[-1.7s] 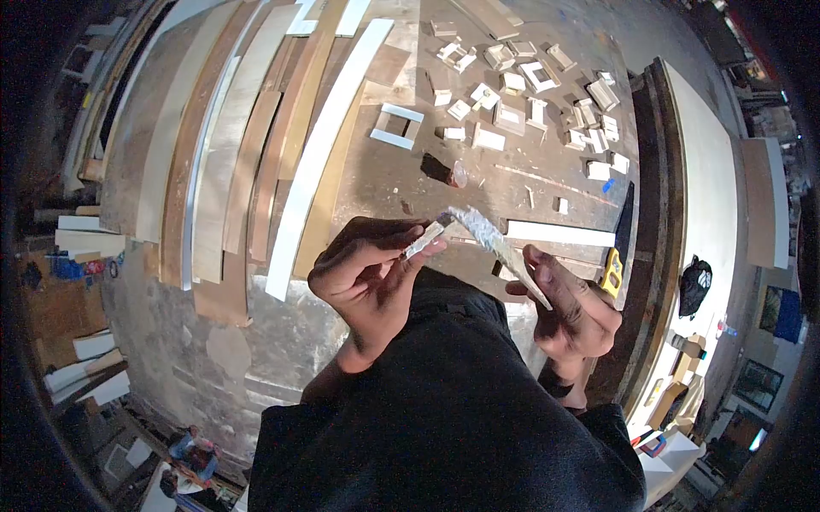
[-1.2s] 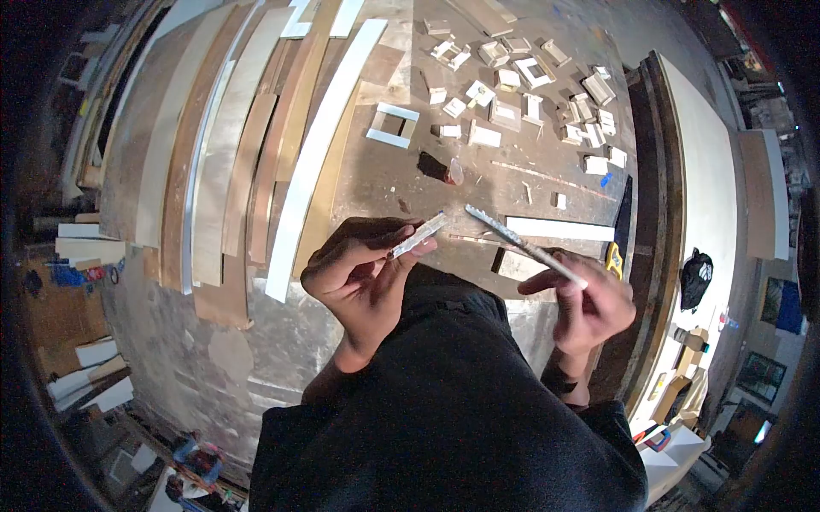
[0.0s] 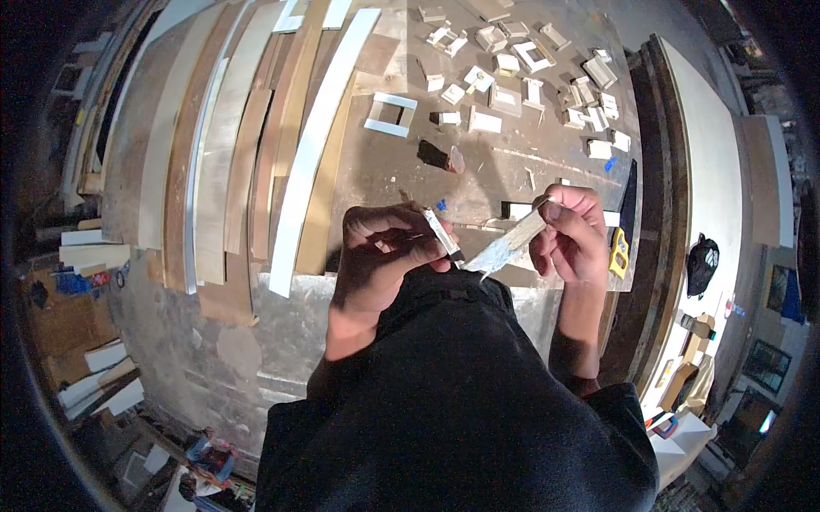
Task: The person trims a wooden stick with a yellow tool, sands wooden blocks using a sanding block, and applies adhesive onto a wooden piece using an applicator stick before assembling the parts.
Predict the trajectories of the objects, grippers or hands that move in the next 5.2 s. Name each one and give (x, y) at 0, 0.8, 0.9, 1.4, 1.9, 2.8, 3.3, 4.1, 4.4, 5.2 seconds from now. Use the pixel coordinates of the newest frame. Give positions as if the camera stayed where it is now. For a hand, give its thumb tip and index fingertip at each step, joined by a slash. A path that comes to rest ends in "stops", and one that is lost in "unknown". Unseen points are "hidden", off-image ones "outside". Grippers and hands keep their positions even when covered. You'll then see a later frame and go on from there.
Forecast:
small flat wooden piece: (441, 233) (380, 222) (364, 223) (356, 200) (355, 204) (365, 209) (387, 205) (378, 206) (403, 208) (436, 236)
wooden glue applicator stick: (510, 239) (508, 163) (499, 161) (461, 155) (467, 157) (485, 152) (476, 155) (491, 148) (503, 192) (498, 218)
small red glue cup: (455, 159) (455, 159) (455, 159) (455, 159) (456, 160) (472, 156) (463, 157) (474, 162) stops
left hand: (445, 248)/(441, 237) (381, 227)/(380, 216) (360, 229)/(353, 215) (351, 208)/(343, 194) (352, 214)/(344, 198) (363, 215)/(358, 204) (388, 214)/(383, 202) (376, 215)/(370, 200) (397, 219)/(390, 202) (428, 246)/(424, 233)
right hand: (547, 206)/(541, 222) (531, 163)/(527, 177) (517, 163)/(516, 168) (467, 153)/(474, 159) (465, 153)/(477, 158) (498, 155)/(499, 154) (488, 160)/(489, 158) (516, 144)/(516, 157) (544, 172)/(534, 191) (544, 187)/(537, 209)

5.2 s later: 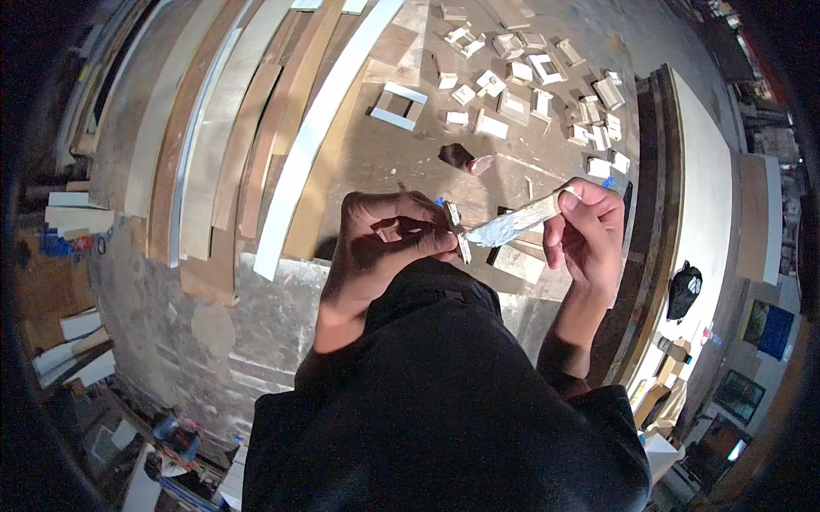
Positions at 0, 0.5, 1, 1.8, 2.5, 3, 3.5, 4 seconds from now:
small flat wooden piece: (457, 232) (463, 226) (470, 237) (446, 225) (431, 210) (414, 207) (430, 208) (426, 215)
wooden glue applicator stick: (518, 221) (522, 223) (526, 220) (505, 263) (520, 256) (492, 243) (479, 263) (476, 265)
left hand: (448, 241)/(446, 227) (454, 236)/(448, 221) (461, 245)/(456, 232) (434, 232)/(428, 215) (419, 217)/(411, 211) (417, 220)/(402, 210) (418, 224)/(404, 214) (417, 235)/(401, 220)
right hand: (566, 196)/(556, 217) (568, 195)/(561, 215) (569, 191)/(563, 213) (547, 358)/(550, 287) (551, 307)/(551, 283) (529, 304)/(534, 264) (516, 354)/(523, 286) (510, 337)/(516, 294)

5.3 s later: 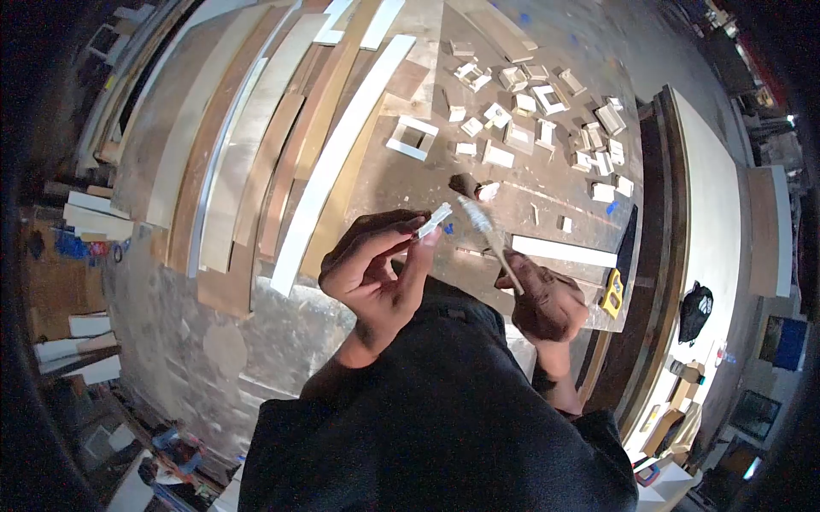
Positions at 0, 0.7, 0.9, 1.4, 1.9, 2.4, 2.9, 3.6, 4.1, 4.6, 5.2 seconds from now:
small flat wooden piece: (434, 220) (434, 222) (434, 225) (432, 226) (433, 228) (432, 227) (423, 228) (368, 229) (355, 217) (362, 204) (331, 205)
wooden glue applicator stick: (492, 239) (490, 277) (489, 269) (481, 268) (500, 272) (457, 305) (468, 264) (472, 189) (481, 172) (485, 169) (470, 162)
left hand: (425, 236)/(413, 224) (422, 240)/(416, 226) (423, 240)/(416, 228) (423, 241)/(413, 230) (425, 243)/(415, 230) (424, 245)/(415, 227) (417, 244)/(404, 231) (366, 241)/(351, 234) (352, 227)/(341, 221) (358, 214)/(345, 206) (329, 212)/(316, 206)
right hand: (520, 279)/(516, 257) (509, 348)/(520, 296) (515, 314)/(517, 283) (513, 292)/(516, 272) (524, 293)/(525, 271) (495, 349)/(496, 313) (523, 286)/(518, 263) (503, 207)/(504, 204) (501, 186)/(505, 188) (496, 185)/(503, 187) (405, 240)/(409, 229)

